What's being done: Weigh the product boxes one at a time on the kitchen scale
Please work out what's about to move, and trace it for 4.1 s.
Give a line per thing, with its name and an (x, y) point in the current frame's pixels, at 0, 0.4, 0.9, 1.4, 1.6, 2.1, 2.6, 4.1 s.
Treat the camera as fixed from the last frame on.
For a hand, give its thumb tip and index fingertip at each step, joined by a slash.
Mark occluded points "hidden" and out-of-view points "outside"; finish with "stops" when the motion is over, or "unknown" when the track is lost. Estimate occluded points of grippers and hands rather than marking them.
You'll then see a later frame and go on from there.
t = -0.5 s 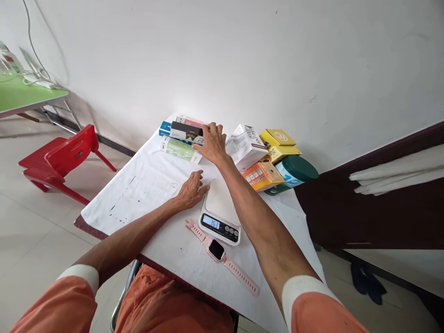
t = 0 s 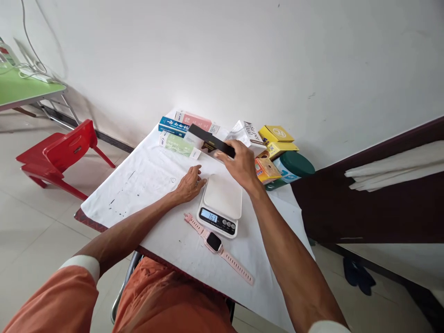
black and white toothpaste box: (210, 142) (233, 191) (231, 194) (231, 194) (231, 194) (230, 192) (280, 201) (282, 199)
light green toothpaste box: (180, 146) (180, 146) (180, 146) (180, 146) (180, 146) (180, 146) (180, 146) (201, 149)
left hand: (204, 179)/(203, 168) (196, 170)/(198, 165) (198, 170)/(198, 165) (200, 171)/(199, 164) (200, 170)/(198, 164) (202, 171)/(200, 164) (203, 172)/(199, 164) (199, 172)/(202, 169)
right hand: (216, 153)/(218, 148) (239, 199)/(242, 192) (276, 209)/(265, 209) (276, 215)/(265, 217) (274, 212)/(269, 208) (234, 199)/(233, 188) (282, 207)/(280, 196) (213, 163)/(217, 157)

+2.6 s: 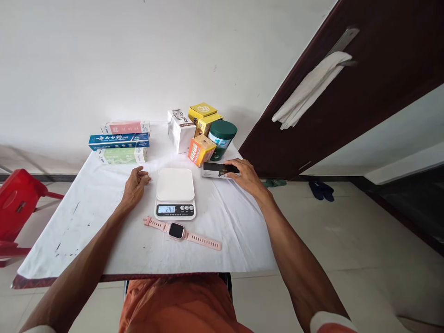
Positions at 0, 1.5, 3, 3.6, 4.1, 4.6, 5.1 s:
light green toothpaste box: (122, 155) (134, 156) (178, 180) (174, 176) (225, 187) (222, 181) (228, 180)
left hand: (148, 176)/(145, 169) (147, 177)/(149, 173) (148, 176)/(150, 172) (150, 175)/(150, 172) (151, 176)/(149, 172) (151, 177)/(149, 173) (130, 146)/(119, 135)
right hand: (225, 174)/(221, 166) (152, 164)/(153, 157) (207, 192)/(207, 188) (176, 180)/(175, 172) (226, 184)/(221, 178) (226, 188)/(220, 179) (201, 193)/(205, 200)

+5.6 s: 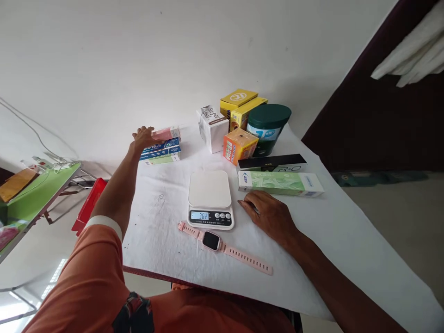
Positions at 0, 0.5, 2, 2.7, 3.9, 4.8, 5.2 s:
pink toothpaste box: (161, 135) (167, 137) (205, 183) (278, 150) (269, 157) stops
long blue toothpaste box: (160, 149) (160, 149) (160, 149) (160, 149) (160, 146) (204, 184) (204, 183)
left hand: (163, 145)/(155, 135) (165, 150)/(156, 138) (202, 194)/(198, 175) (280, 159)/(269, 147) (160, 159)/(152, 144) (189, 190)/(190, 176) (191, 188)/(189, 157)
right hand: (241, 199)/(245, 208) (240, 198)/(246, 207) (240, 198)/(245, 205) (241, 198)/(239, 198) (241, 197)/(246, 207) stops

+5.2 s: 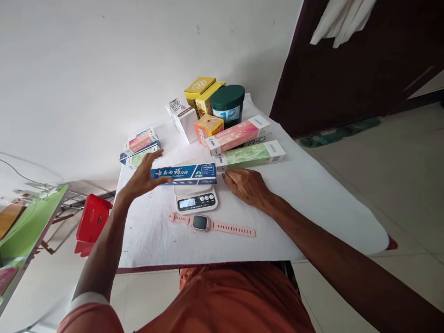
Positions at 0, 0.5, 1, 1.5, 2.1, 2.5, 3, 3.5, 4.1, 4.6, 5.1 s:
long blue toothpaste box: (184, 174) (188, 174) (213, 125) (226, 114) (220, 115) stops
light green toothpaste box: (140, 158) (140, 158) (140, 158) (140, 158) (140, 158) (140, 158) (147, 155) (149, 164) (180, 167) (195, 172) (195, 172)
left hand: (173, 181)/(166, 153) (181, 184)/(181, 167) (202, 139)/(198, 124) (218, 123)/(215, 106) (143, 145)/(132, 137) (154, 157)/(141, 146) (157, 160)/(147, 151) (156, 174)/(148, 163) (177, 180)/(174, 164) (189, 178)/(184, 155) (187, 177)/(183, 157)

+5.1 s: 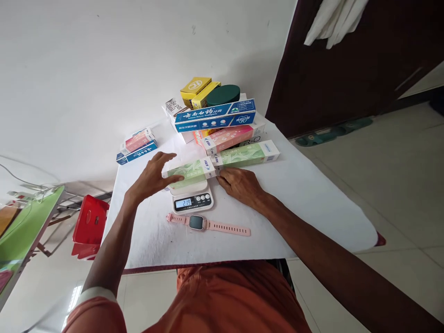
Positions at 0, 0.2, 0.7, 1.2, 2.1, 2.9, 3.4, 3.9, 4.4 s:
light green toothpaste box: (190, 172) (192, 171) (244, 146) stops
pink toothpaste box: (137, 142) (137, 142) (137, 142) (137, 142) (142, 141) (185, 177) (184, 177) (183, 177) (220, 142)
left hand: (183, 178)/(178, 157) (186, 184)/(184, 169) (232, 163)/(226, 145) (226, 149)/(223, 133) (146, 151)/(139, 143) (181, 187)/(181, 172) (172, 169)/(164, 154) (182, 185)/(178, 170) (214, 153)/(208, 134)

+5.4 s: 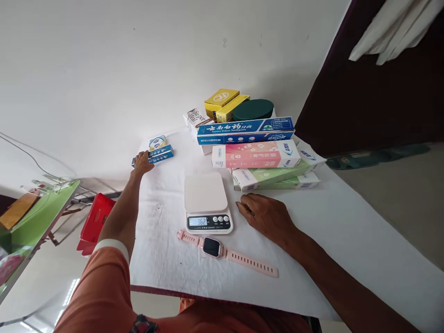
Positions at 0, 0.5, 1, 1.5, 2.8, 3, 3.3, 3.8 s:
long blue toothpaste box: (154, 156) (153, 174) (186, 183) (209, 192) (241, 143) (257, 139) (252, 140) (259, 145)
left hand: (153, 167)/(150, 153) (152, 182)/(148, 172) (173, 196)/(171, 178) (193, 199)/(199, 182) (224, 165)/(219, 142) (240, 149)/(237, 129) (220, 148)/(214, 129) (165, 149)/(147, 143)
right hand: (242, 199)/(248, 211) (243, 200)/(247, 211) (241, 200)/(245, 209) (240, 201)/(242, 206) (252, 203)/(252, 212) stops

